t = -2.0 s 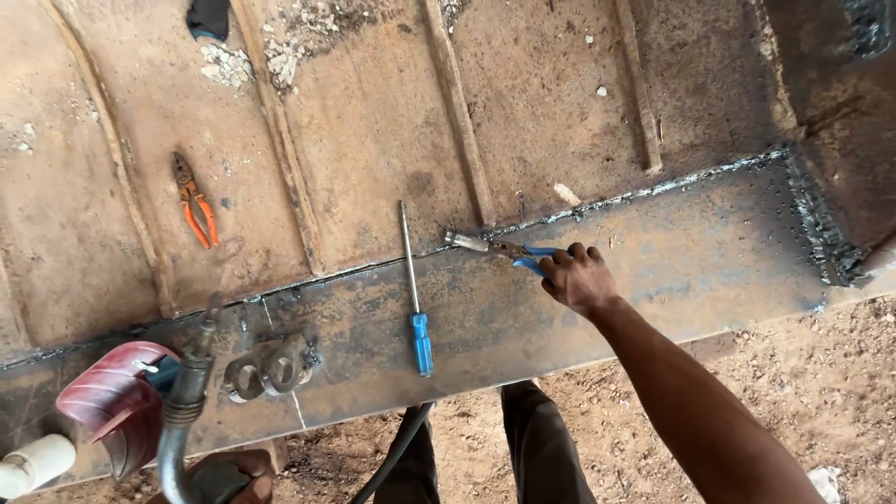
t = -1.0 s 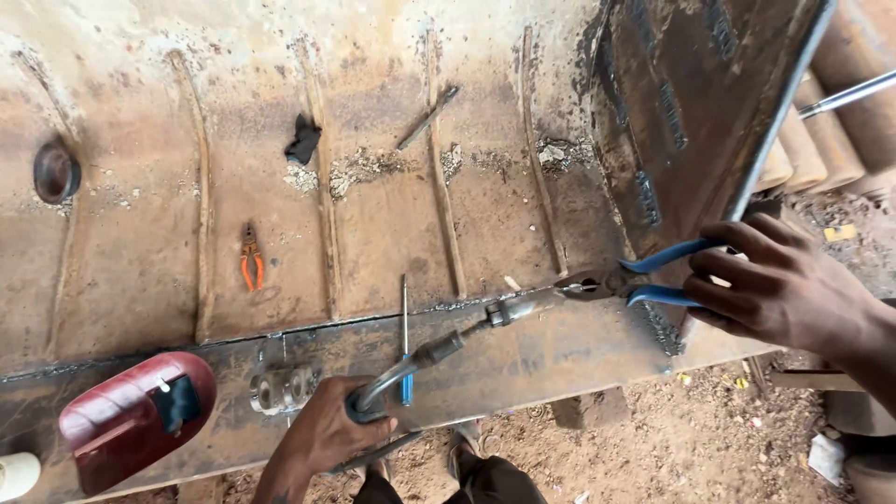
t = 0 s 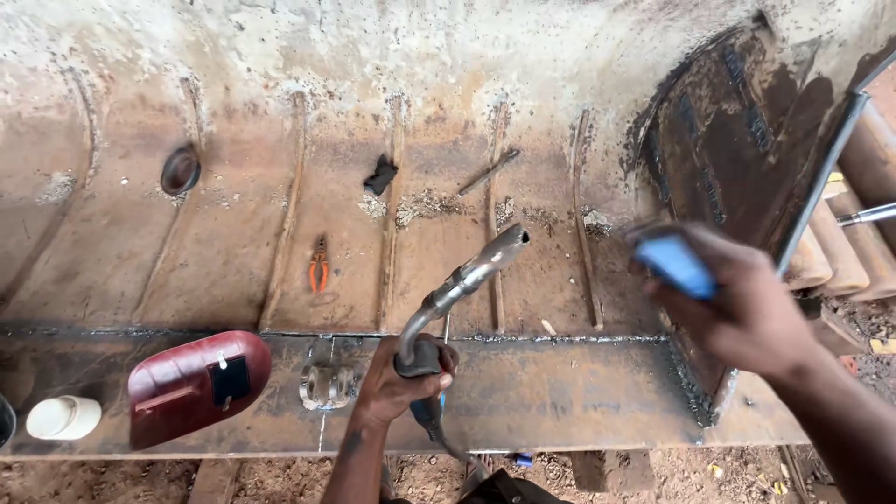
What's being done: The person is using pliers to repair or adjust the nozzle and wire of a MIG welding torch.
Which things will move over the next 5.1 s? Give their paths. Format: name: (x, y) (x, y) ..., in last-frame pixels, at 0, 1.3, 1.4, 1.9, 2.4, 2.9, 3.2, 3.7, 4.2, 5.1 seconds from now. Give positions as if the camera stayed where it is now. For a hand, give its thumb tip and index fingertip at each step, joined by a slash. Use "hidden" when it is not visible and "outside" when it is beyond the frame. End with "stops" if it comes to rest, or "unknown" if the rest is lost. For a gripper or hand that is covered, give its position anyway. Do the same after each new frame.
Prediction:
blue-handled pliers: (664, 255) (558, 255) (642, 239) (621, 276) (572, 296) (732, 240) (606, 283) (579, 281) (607, 278) (649, 275)
MIG welding torch: (416, 356) (423, 346) (419, 357) (403, 368) (390, 368) (392, 366) (390, 374) (388, 375) (390, 394) (377, 396)
metal torch nozzle: (493, 253) (483, 251) (494, 258) (473, 284) (452, 277) (465, 279) (456, 282) (453, 280) (472, 323) (464, 318)
left hand: (445, 382)/(445, 359) (456, 381)/(452, 360) (447, 379)/(443, 359) (428, 401)/(432, 377) (417, 408)/(423, 380) (416, 406)/(420, 384) (415, 411)/(418, 388) (416, 410)/(416, 387) (392, 445)/(412, 421) (411, 424)/(406, 401)
right hand: (657, 291)/(641, 247) (610, 299)/(595, 243) (641, 281)/(632, 235) (629, 340)/(602, 338) (575, 369)/(575, 338) (695, 335)/(683, 317) (627, 335)/(633, 316) (620, 325)/(603, 260) (660, 253)/(626, 231) (699, 318)/(669, 296)

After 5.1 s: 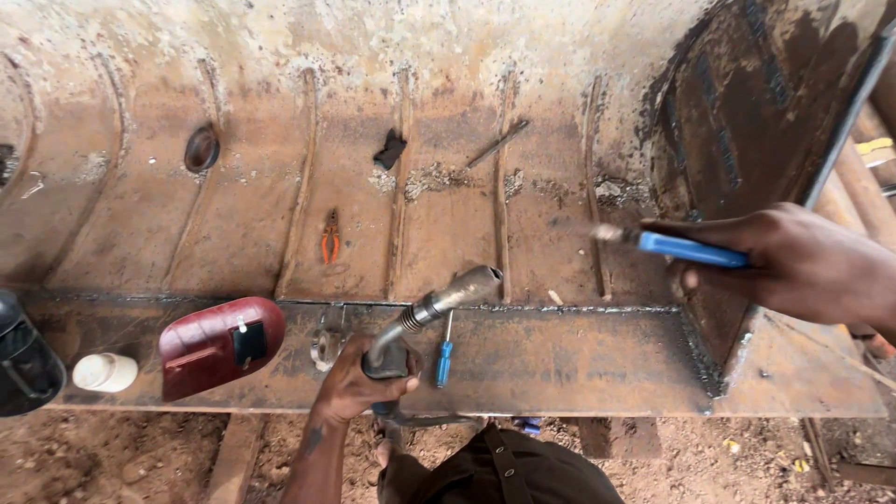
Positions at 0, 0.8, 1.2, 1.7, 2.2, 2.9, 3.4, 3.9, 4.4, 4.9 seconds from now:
blue-handled pliers: (655, 242) (607, 280) (601, 285) (643, 264) (658, 261) (658, 280) (541, 251) (555, 222) (642, 185) (577, 353)
MIG welding torch: (384, 360) (387, 365) (392, 366) (398, 373) (397, 370) (387, 379) (405, 373) (422, 375) (412, 374) (371, 290)
metal torch nozzle: (469, 287) (467, 292) (475, 294) (517, 302) (528, 297) (496, 336) (513, 325) (541, 310) (644, 246) (569, 397)
left hand: (416, 387)/(411, 366) (416, 397)/(413, 378) (417, 404)/(419, 383) (412, 414)/(421, 401) (421, 409)/(424, 390) (409, 410)/(398, 360) (432, 404)/(421, 358) (446, 413)/(449, 390) (433, 412)/(435, 396) (389, 298)/(377, 291)
right hand: (704, 284)/(675, 263) (659, 325)/(620, 249) (642, 321)/(608, 252) (708, 278)/(663, 231) (716, 260)/(678, 231) (689, 317)/(669, 261) (545, 321)/(527, 290) (594, 324)/(556, 271) (650, 248)/(644, 237) (569, 406)/(567, 383)

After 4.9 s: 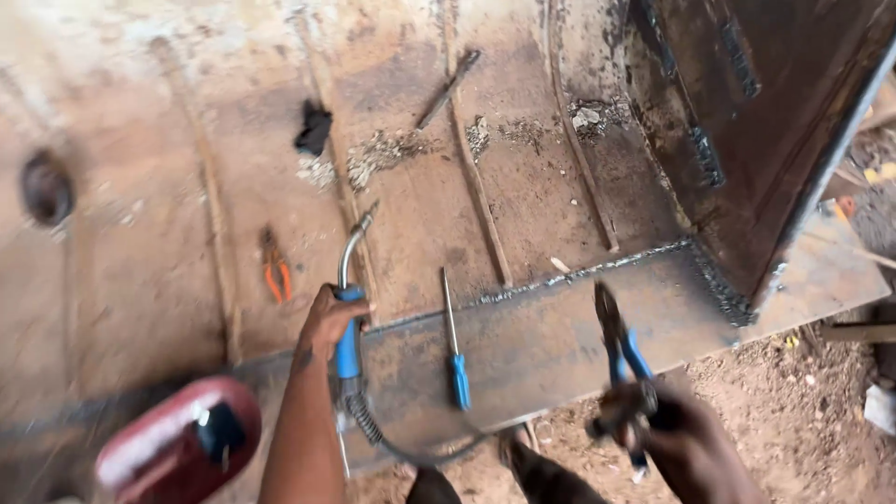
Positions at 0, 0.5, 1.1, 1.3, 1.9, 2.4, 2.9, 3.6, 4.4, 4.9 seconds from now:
blue-handled pliers: (622, 356) (611, 423) (581, 434) (589, 446) (605, 317) (373, 475) (878, 462) (792, 446) (716, 392) (758, 359)
MIG welding torch: (347, 301) (376, 293) (382, 288) (373, 301) outside stops
metal torch nozzle: (620, 413) (623, 495) (589, 503) outside (582, 392) (602, 410) (638, 444) (646, 496) (568, 411) outside
left hand: (370, 300)/(353, 291) (390, 313)/(383, 303) (396, 311)/(391, 298) (389, 321)/(382, 314) (572, 413)/(584, 367) (327, 409)/(332, 368) outside/(633, 424) outside/(621, 464) (568, 428)/(521, 457) outside/(548, 502)
right hand: (624, 427)/(612, 392) (624, 487)/(605, 475) (578, 500)/(569, 491) outside/(581, 501) (572, 418)/(569, 375) outside/(421, 469) outside (854, 492)/(868, 467) (834, 403)/(764, 337) (785, 427)/(755, 383)

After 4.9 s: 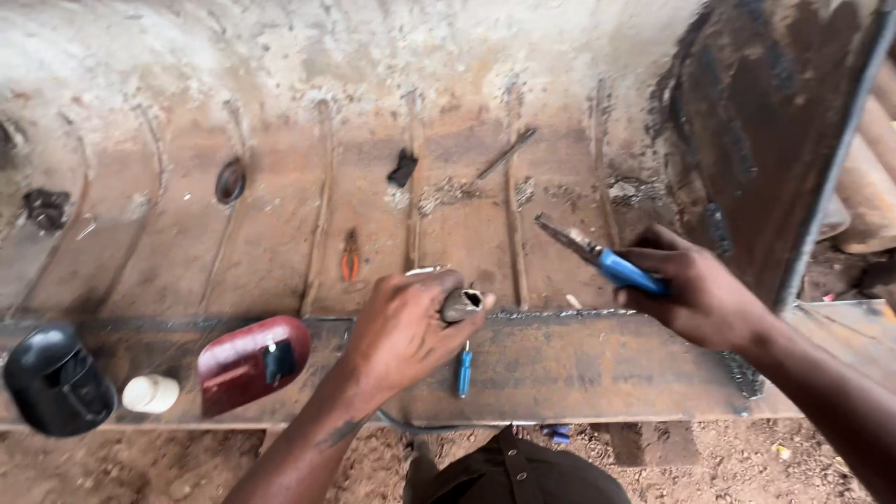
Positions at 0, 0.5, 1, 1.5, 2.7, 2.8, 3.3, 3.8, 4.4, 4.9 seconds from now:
blue-handled pliers: (602, 258) (600, 282) (593, 289) (582, 292) (617, 296) (615, 299) (598, 296) (564, 354) (583, 329) (590, 299)
metal torch nozzle: (463, 304) (474, 308) (482, 311) (492, 295) (494, 318) (497, 323) (499, 311) (478, 369) (470, 348) (469, 305)
left hand: (481, 310)/(457, 294) (504, 323)/(476, 289) (506, 329)/(468, 315) (488, 309)/(472, 292) (504, 343)/(467, 322) (500, 347)/(466, 325) (485, 342)/(452, 328) (446, 351)/(438, 360) (489, 340)/(471, 334) (483, 314)/(456, 291)
right hand: (617, 298)/(607, 278) (641, 304)/(611, 240) (649, 319)/(601, 253) (615, 315)/(589, 278) (676, 327)/(628, 260) (678, 324)/(625, 261) (669, 290)/(619, 256) (600, 351)/(579, 355) (597, 381)/(575, 371) (611, 324)/(592, 258)

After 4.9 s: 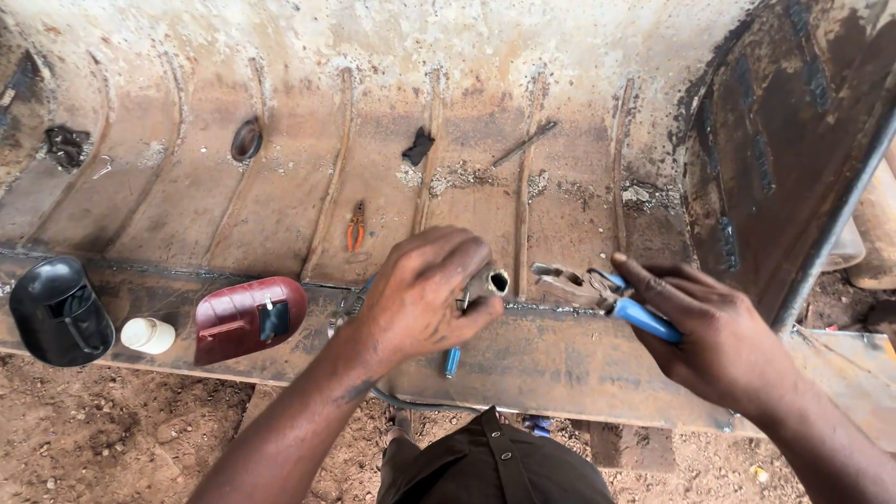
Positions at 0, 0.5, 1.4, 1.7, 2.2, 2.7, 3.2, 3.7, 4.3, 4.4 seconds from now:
blue-handled pliers: (610, 295) (603, 257) (579, 214) (571, 212) (606, 211) (625, 239) (620, 230) (609, 212) (598, 212) (600, 217)
metal torch nozzle: (490, 283) (501, 248) (497, 211) (487, 206) (489, 205) (514, 208) (528, 219) (519, 205) stops
left hand: (503, 294)/(480, 267) (499, 268)/(491, 234) (494, 226)/(475, 221) (488, 219)/(467, 201) (504, 202)/(480, 199) (515, 226)/(501, 200) (526, 243)/(511, 210) (522, 228)/(502, 203) (513, 217)/(485, 201) (514, 217)/(487, 203)
right hand: (629, 324)/(618, 255) (638, 286)/(634, 218) (616, 226)/(609, 191) (611, 228)/(581, 205) (620, 254)/(606, 248) (641, 268)/(636, 219) (655, 258)/(650, 192) (644, 238)/(640, 180) (631, 229)/(615, 215) (632, 235)/(612, 225)

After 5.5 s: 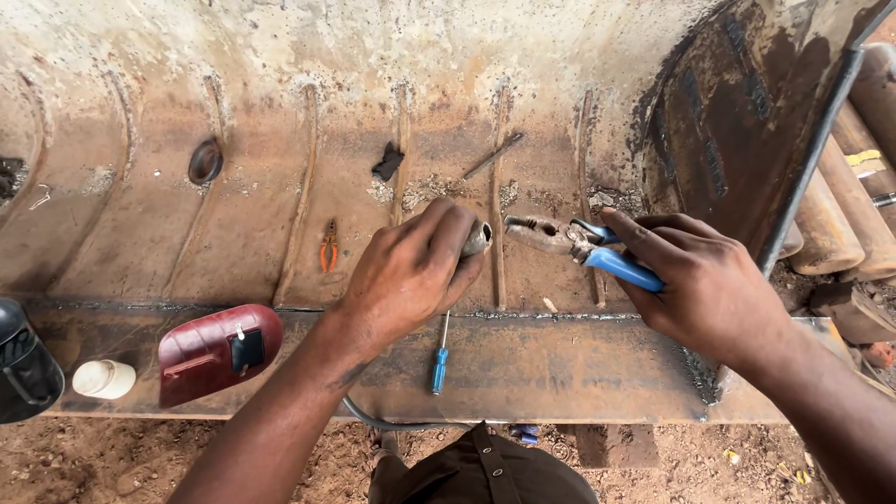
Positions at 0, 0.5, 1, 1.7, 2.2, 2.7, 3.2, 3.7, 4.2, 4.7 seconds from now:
blue-handled pliers: (585, 245) (579, 244) (539, 235) (535, 261) (517, 274) (598, 284) (575, 287) (537, 300) (520, 346) (519, 407)
MIG welding torch: (352, 297) (352, 297) (352, 297) (352, 297) (352, 297) (352, 297) (352, 297) (352, 297) (352, 297) (337, 319)
metal torch nozzle: (477, 238) (487, 237) (470, 223) (454, 254) (428, 265) (473, 261) (475, 267) (467, 284) (353, 311) hidden
left hand: (480, 251)/(465, 226) (486, 253)/(471, 219) (445, 221)/(435, 225) (449, 268)/(428, 255) (401, 272)/(397, 272) (484, 270)/(467, 259) (482, 278)/(461, 261) (436, 273)/(435, 264) (363, 318)/(347, 316) (335, 345)/(333, 351)
right hand: (614, 273)/(606, 207) (614, 273)/(608, 213) (590, 252)/(572, 242) (586, 269)/(571, 271) (572, 293)/(562, 287) (614, 315)/(603, 279) (604, 319)/(589, 253) (563, 322)/(544, 285) (529, 363)/(537, 351) (526, 435)/(535, 405)

